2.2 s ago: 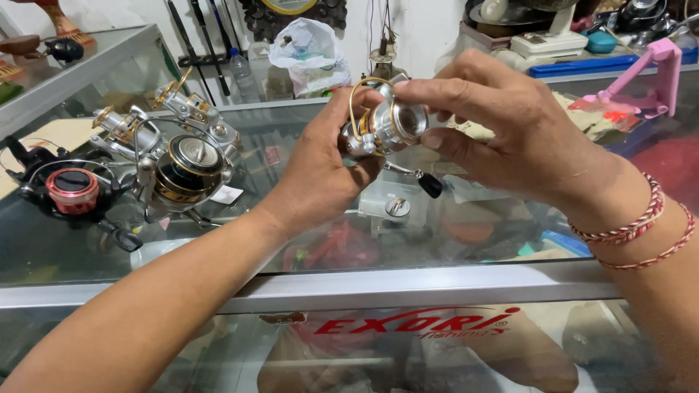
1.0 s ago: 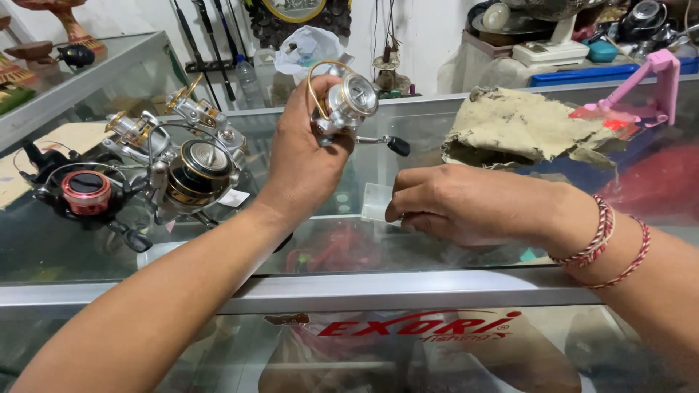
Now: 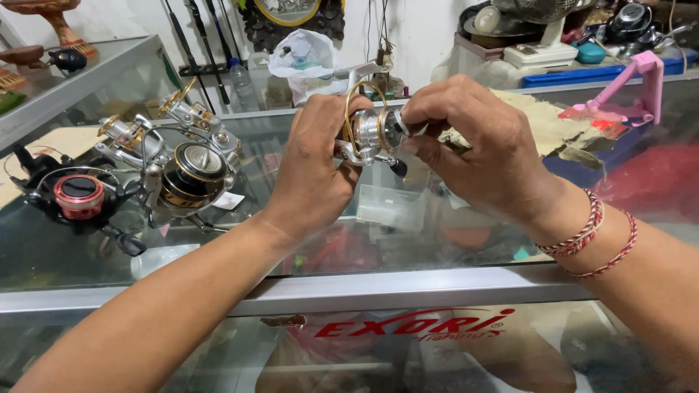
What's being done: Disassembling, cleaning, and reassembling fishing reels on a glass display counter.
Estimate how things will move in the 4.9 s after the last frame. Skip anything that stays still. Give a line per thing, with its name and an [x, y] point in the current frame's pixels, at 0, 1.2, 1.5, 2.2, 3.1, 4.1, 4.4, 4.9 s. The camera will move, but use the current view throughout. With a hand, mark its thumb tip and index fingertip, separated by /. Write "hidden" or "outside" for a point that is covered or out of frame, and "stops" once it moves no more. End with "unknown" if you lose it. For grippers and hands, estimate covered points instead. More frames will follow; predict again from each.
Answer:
small silver and gold spinning reel: [366, 131] [375, 138] [375, 145] [368, 126] [370, 138] stops
small round silver drag knob: [400, 123] [406, 140] [407, 147] [401, 124] [399, 139] stops
left hand: [358, 152]/[372, 111] [339, 149]/[371, 107] [350, 134]/[370, 107] [351, 128]/[366, 96] [340, 149]/[370, 106] [341, 145]/[370, 104] [336, 155]/[372, 106] [340, 158]/[373, 112]
right hand: [406, 132]/[410, 119] [420, 130]/[425, 143] [415, 146]/[432, 156] [405, 118]/[413, 159] [414, 136]/[416, 129] [419, 128]/[417, 159] [413, 133]/[405, 130] [417, 130]/[415, 125]

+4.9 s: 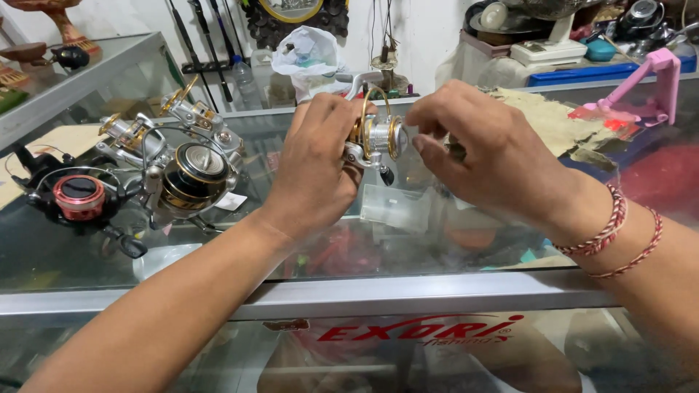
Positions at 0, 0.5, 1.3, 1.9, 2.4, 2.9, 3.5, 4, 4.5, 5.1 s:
small round silver drag knob: [402, 138] [403, 139] [401, 137] [403, 138] [411, 135] [415, 129] [417, 138] [409, 142] hidden hidden
left hand: [340, 159]/[374, 112] [343, 170]/[378, 118] [341, 160]/[374, 112] [345, 171]/[374, 119] [349, 165]/[374, 111] [370, 168]/[381, 112] [334, 156]/[371, 106] [352, 166]/[374, 113] [364, 166]/[377, 113] [372, 168]/[384, 116]
right hand: [419, 131]/[416, 126] [404, 141]/[425, 175] [412, 140]/[417, 125] [413, 144]/[417, 127] [412, 133]/[417, 129] [431, 122]/[417, 121] [417, 139]/[422, 148] [406, 168]/[393, 128] [411, 164]/[387, 132] [400, 165]/[392, 127]

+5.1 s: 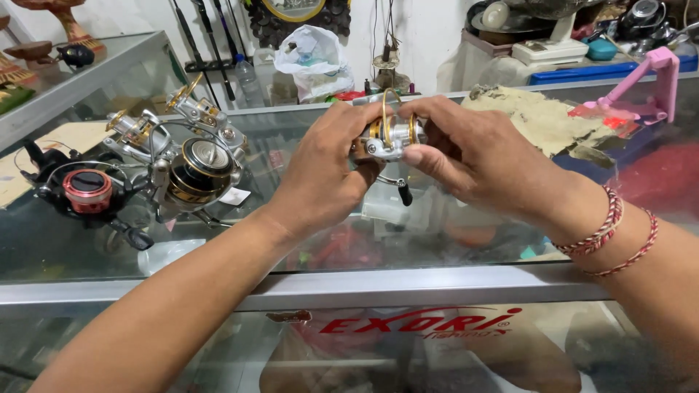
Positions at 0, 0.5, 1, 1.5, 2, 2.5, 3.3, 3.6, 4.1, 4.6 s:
small silver and gold spinning reel: [384, 135] [387, 141] [382, 139] [399, 144] [378, 134] [384, 135] [391, 162] [405, 149] [395, 152] [387, 135]
left hand: [377, 161]/[390, 109] [381, 161]/[393, 118] [378, 167]/[393, 117] [376, 175]/[391, 127] [389, 163]/[383, 119] [385, 169]/[390, 119] [394, 182]/[395, 114] [386, 136]/[393, 122] [400, 180]/[399, 136] [392, 157]/[390, 130]
right hand: [406, 157]/[397, 120] [408, 162]/[406, 127] [412, 170]/[393, 116] [438, 140]/[397, 101] [430, 112]/[429, 94] [447, 121]/[414, 102] [428, 177]/[396, 131] [421, 174]/[419, 129] [409, 168]/[430, 159] [402, 173]/[404, 117]

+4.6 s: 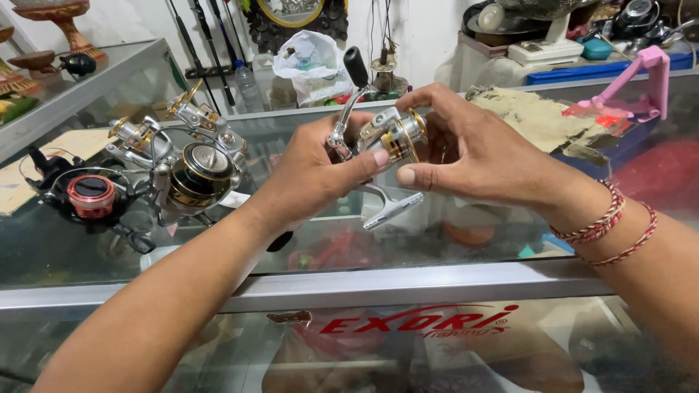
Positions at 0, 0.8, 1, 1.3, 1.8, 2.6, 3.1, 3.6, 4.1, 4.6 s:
small silver and gold spinning reel: [382, 136] [375, 126] [378, 129] [392, 148] [374, 123] [384, 141] [392, 143] [380, 140] [379, 136] [377, 150]
small round silver drag knob: hidden [412, 108] [412, 108] [411, 108] [411, 108] [424, 129] [434, 135] [421, 125] [417, 120] [417, 140]
left hand: [387, 158]/[385, 132] [374, 144]/[383, 115] [375, 145]/[371, 110] [384, 171]/[401, 140] [372, 148]/[379, 112] [381, 164]/[384, 122] [384, 164]/[393, 132] [366, 138]/[372, 152] [360, 131]/[369, 148] [365, 139]/[367, 156]
right hand: [397, 174]/[399, 119] [432, 118]/[424, 103] [404, 164]/[407, 113] [428, 116]/[411, 103] [435, 101]/[424, 113] [426, 135]/[426, 132] [434, 119]/[429, 97] [435, 120]/[432, 119] [426, 131]/[422, 115] [425, 134]/[437, 143]

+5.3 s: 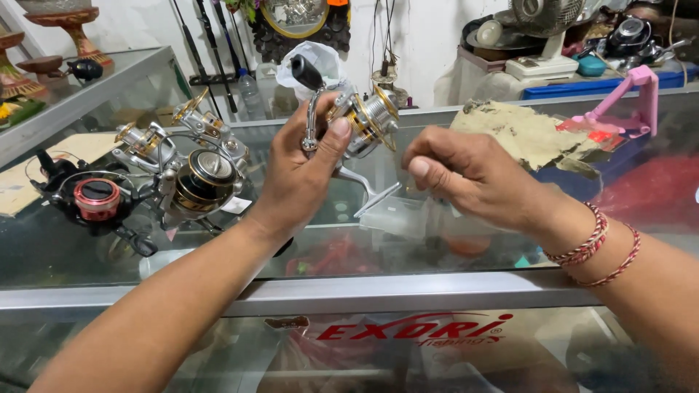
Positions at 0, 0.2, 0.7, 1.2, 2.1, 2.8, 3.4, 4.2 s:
small silver and gold spinning reel: [358, 122] [356, 108] [367, 108] [462, 97] [547, 86] [546, 110] [552, 114] [552, 115]
small round silver drag knob: [389, 100] [388, 83] [403, 79] hidden hidden [536, 96] [544, 104] [544, 104]
tattered beige cloth: [519, 131] [519, 131] [519, 131] [519, 143] [440, 167] [404, 103] [423, 182] [435, 157]
left hand: [345, 125]/[352, 100] [349, 124]/[344, 88] [351, 137]/[329, 80] [497, 207]/[493, 125] [344, 159]/[354, 149] [322, 88]/[329, 86] [337, 135]/[360, 128] [320, 107]/[342, 94]
right hand: [415, 166]/[408, 170] [405, 196]/[376, 170] [416, 215]/[379, 210] [541, 36]/[522, 45] [540, 124]/[542, 138] [568, 151]/[562, 160] [582, 137]/[594, 145] [436, 120]/[434, 130]

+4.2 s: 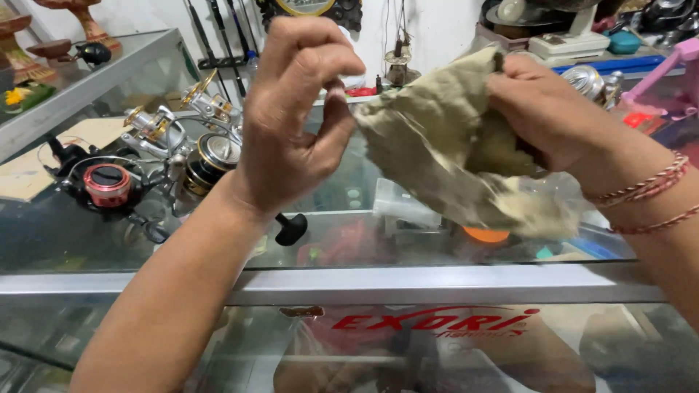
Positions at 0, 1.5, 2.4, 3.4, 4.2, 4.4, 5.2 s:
tattered beige cloth: [453, 142] [451, 180] [430, 194] stops
large black and gold spinning reel: [213, 164] [199, 161] [367, 132] [302, 67] [350, 84] [344, 78] [305, 70]
left hand: [329, 86]/[354, 70] [219, 202]/[201, 140] [370, 126]/[362, 96] [341, 86]/[301, 47] [356, 92]/[362, 109] [356, 95]/[369, 85] [349, 103]/[291, 53]
right hand: [455, 100]/[452, 112] [400, 213]/[382, 176] [414, 156]/[416, 157] [431, 94]/[430, 78] [436, 92]/[430, 99] [428, 101]/[422, 104] [452, 130]/[464, 117]

